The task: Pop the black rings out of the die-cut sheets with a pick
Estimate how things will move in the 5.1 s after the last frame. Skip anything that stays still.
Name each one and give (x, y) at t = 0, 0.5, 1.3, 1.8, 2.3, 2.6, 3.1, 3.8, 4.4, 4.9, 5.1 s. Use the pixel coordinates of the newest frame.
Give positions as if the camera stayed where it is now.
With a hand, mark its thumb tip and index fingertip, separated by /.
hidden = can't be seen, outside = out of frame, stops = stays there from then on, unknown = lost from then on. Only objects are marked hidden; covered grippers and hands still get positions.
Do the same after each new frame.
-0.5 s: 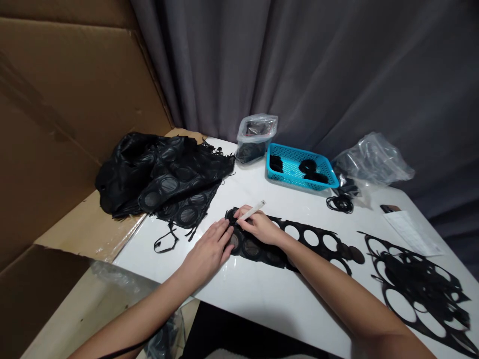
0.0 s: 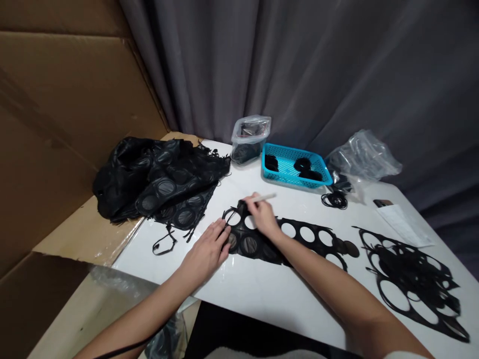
white-handled pick: (263, 198) (258, 212) (248, 237) (247, 241) (263, 220) (260, 227) (258, 234) (255, 241) (250, 242) (291, 210) (275, 238)
small bunch of black discs: hidden (230, 239) (227, 242) (226, 242) (240, 229) (232, 239) (230, 242) (228, 240) (227, 240) (265, 213) (249, 244)
left hand: (229, 243)/(232, 228) (226, 237)/(229, 226) (226, 271)/(232, 256) (224, 269)/(232, 255) (225, 264)/(233, 257) (230, 244)/(229, 247) (226, 245)/(226, 251) (224, 246)/(225, 250) (224, 244)/(224, 250) (217, 245)/(216, 250) (231, 259)/(234, 254)

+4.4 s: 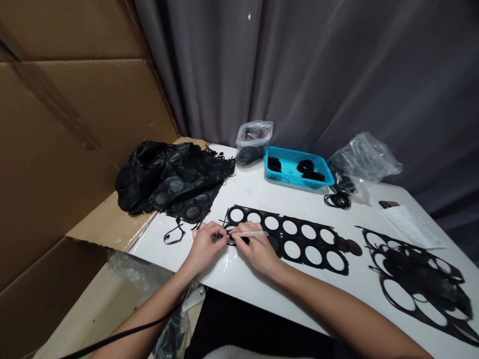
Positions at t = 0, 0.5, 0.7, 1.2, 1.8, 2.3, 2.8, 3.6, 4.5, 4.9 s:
white-handled pick: (251, 233) (290, 206) (275, 231) (271, 233) (303, 208) (293, 236) (293, 242) outside (399, 239) (362, 231)
small bunch of black discs: (231, 232) (267, 209) (251, 237) (251, 239) (279, 209) (271, 241) (271, 242) (442, 280) hidden hidden
dark brown disc: (354, 247) (354, 247) (354, 247) (354, 247) (354, 247) (354, 247) (354, 247) (354, 247) (367, 235) (366, 237)
left hand: (228, 235)/(227, 241) (221, 237)/(220, 242) (233, 248)/(236, 245) (245, 263)/(252, 250) (242, 260)/(252, 251) (261, 265)/(271, 252) (259, 264)/(272, 252) (268, 257)/(274, 250) (318, 257)/(332, 245) (315, 258)/(330, 246)
right hand: (233, 235)/(232, 242) (269, 207)/(268, 215) (260, 233)/(258, 240) (256, 239)/(256, 244) (283, 210)/(281, 217) (277, 242)/(281, 249) (276, 247)/(275, 250) (464, 276)/(461, 281) (382, 228)/(382, 234) (339, 228)/(342, 235)

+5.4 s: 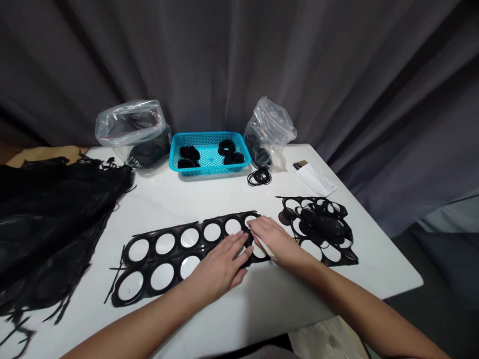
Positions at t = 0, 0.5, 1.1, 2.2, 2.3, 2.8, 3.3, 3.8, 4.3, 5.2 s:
white-handled pick: (259, 243) (291, 242) (281, 266) (264, 260) (264, 264) (276, 225) (288, 193) (260, 224) (257, 231) (253, 230)
bunch of thin black rings: hidden hidden hidden hidden hidden (260, 219) (264, 202) (232, 241) (230, 239) (230, 233)
left hand: (244, 268)/(254, 249) (243, 280)/(257, 263) (243, 281)/(258, 262) (226, 296)/(238, 271) (225, 295)/(239, 272) (223, 295)/(237, 272) (225, 298)/(236, 272) (235, 244)/(230, 212) (228, 231)/(231, 216) (227, 265)/(229, 243)
right hand: (256, 228)/(252, 230) (271, 243)/(271, 248) (264, 263)/(260, 266) (244, 266)/(243, 271) (244, 268)/(242, 274) (264, 225)/(259, 226) (265, 196)/(274, 200) (236, 235)/(244, 236) (246, 240)/(253, 236) (236, 237)/(239, 243)

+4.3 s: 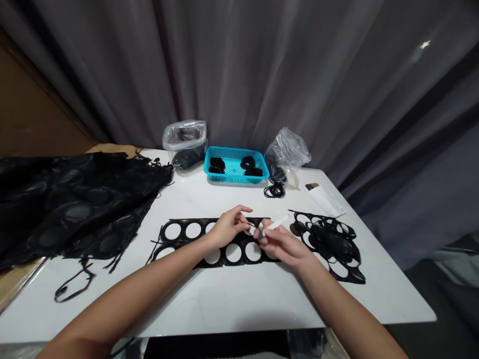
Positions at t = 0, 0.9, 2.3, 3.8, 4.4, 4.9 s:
white-handled pick: (275, 224) (269, 229) (249, 233) (244, 298) (286, 201) (233, 257)
bunch of thin black rings: (251, 229) (249, 228) (231, 232) (231, 258) (268, 199) (209, 264)
left hand: (249, 224)/(252, 213) (242, 255)/(246, 238) (226, 263)/(231, 242) (223, 290)/(231, 269) (217, 304)/(227, 279) (206, 299)/(209, 277)
right hand: (265, 228)/(270, 230) (253, 232)/(256, 238) (235, 237)/(236, 243) (238, 270)/(231, 271) (267, 205)/(266, 208) (214, 268)/(219, 274)

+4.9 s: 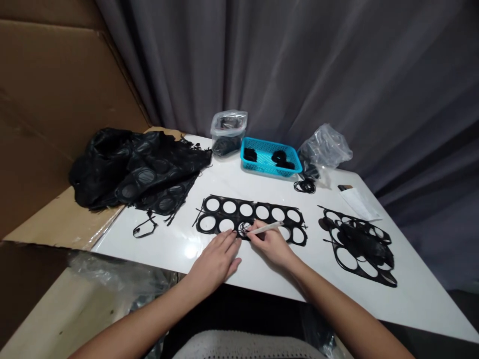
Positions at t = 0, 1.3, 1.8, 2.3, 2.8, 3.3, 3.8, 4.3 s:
white-handled pick: (266, 227) (264, 208) (262, 211) (290, 180) (244, 204) (242, 209) stops
bunch of thin black rings: (244, 229) (246, 209) (246, 209) (281, 176) (228, 207) stops
left hand: (239, 257)/(242, 241) (241, 235)/(244, 219) (240, 236)/(244, 220) (240, 237)/(243, 221) (227, 233)/(226, 217) stops
right hand: (249, 233)/(252, 239) (249, 212)/(250, 216) (248, 214)/(250, 219) (278, 178)/(278, 182) (231, 210)/(235, 215) stops

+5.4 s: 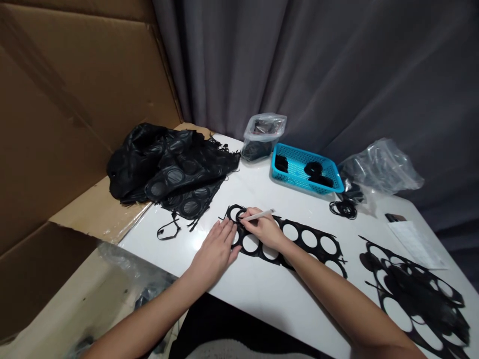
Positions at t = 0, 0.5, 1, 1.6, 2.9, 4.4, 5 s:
white-handled pick: (258, 214) (250, 236) (290, 208) (275, 249) (253, 237) (308, 209) (349, 223)
bunch of thin black rings: (239, 215) (238, 217) (261, 210) (252, 245) (231, 240) (276, 221) (307, 232)
left hand: (239, 244)/(239, 226) (240, 246)/(241, 228) (241, 253)/(244, 237) (242, 272)/(249, 255) (232, 278)/(237, 264) (262, 237)/(265, 209) (305, 236)/(314, 224)
right hand: (243, 220)/(244, 225) (240, 225)/(237, 228) (271, 210)/(274, 217) (256, 251)/(258, 258) (236, 244)/(240, 249) (288, 218)/(296, 220) (329, 228)/(333, 231)

